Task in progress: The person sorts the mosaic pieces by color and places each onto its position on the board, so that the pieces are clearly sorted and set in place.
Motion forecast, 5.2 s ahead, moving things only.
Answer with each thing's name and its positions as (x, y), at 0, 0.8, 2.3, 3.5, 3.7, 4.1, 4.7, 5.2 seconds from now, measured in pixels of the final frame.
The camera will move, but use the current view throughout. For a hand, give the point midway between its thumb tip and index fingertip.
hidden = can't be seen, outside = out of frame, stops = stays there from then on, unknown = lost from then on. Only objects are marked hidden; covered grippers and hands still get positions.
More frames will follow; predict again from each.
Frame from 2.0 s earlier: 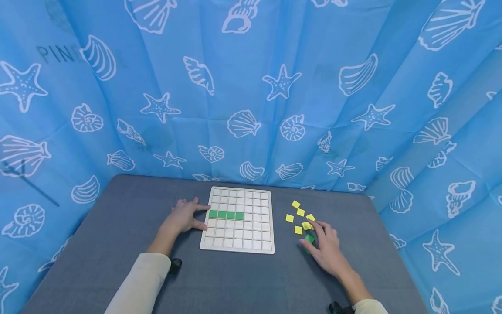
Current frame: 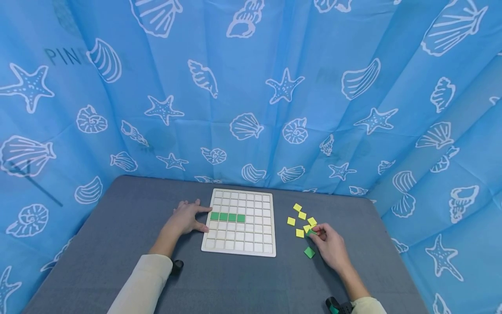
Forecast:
green square tile: (310, 233) (290, 225) (251, 219) stops
right hand: (317, 233) (295, 223) (257, 217) (256, 220) (256, 219) (255, 220) (269, 224) (285, 225)

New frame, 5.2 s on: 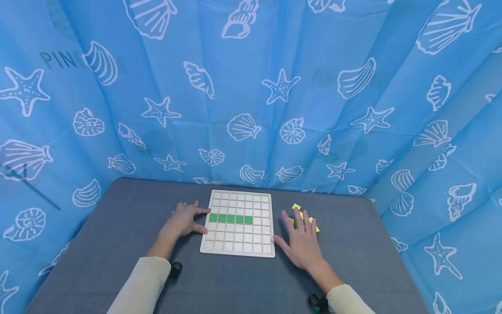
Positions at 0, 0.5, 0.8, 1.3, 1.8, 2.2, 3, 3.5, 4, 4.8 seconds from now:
green square tile: (308, 253) (308, 253) (308, 253) (308, 253) (307, 252) (303, 247) (287, 229) (274, 226) (263, 223) (257, 219)
right hand: (283, 225) (300, 233) (305, 239) (312, 251) (312, 253) (309, 248) (293, 229) (281, 224) (269, 221) (263, 217)

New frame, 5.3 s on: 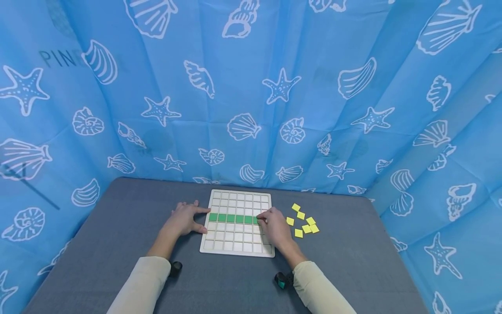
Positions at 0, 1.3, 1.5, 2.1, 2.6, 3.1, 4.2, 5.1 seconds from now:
yellow square tile: (290, 222) (290, 222) (290, 222) (290, 222) (290, 222) (289, 223) (276, 220) (243, 221)
right hand: (262, 221) (265, 216) (270, 215) (285, 217) (292, 219) (294, 224) (279, 220) (248, 220)

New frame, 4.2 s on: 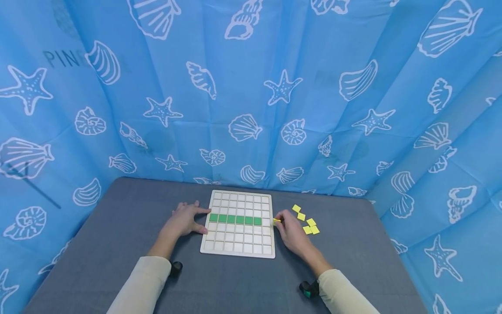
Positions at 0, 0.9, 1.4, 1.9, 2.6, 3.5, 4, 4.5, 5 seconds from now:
yellow square tile: (277, 221) (243, 221) (227, 224) (216, 225) (210, 226) stops
right hand: (280, 221) (248, 220) (233, 222) (222, 223) (217, 224) (218, 222) (229, 220) (239, 221) (253, 221)

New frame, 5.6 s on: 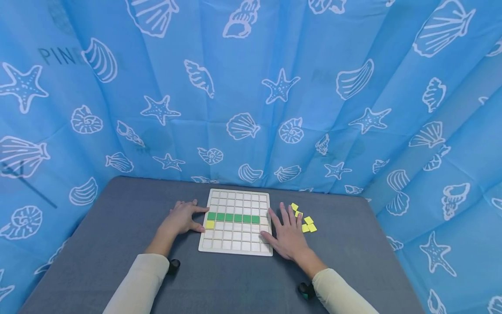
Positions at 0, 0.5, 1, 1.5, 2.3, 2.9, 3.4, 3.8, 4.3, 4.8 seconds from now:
yellow square tile: (297, 232) (297, 232) (297, 232) (296, 231) (295, 229) (286, 220) (268, 220) (255, 221) (241, 221) (226, 223)
right hand: (270, 221) (286, 223) (297, 227) (299, 232) (298, 230) (289, 222) (272, 218) (260, 220) (246, 220) (232, 221)

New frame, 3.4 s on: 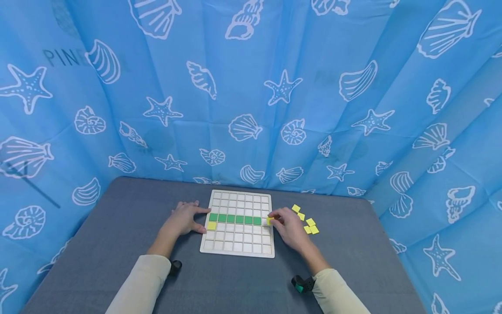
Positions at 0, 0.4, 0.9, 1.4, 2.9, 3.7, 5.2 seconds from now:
yellow square tile: (270, 222) (257, 222) (242, 222) (228, 224) (219, 226) stops
right hand: (274, 220) (262, 221) (247, 222) (233, 222) (225, 227) (232, 218) (273, 206)

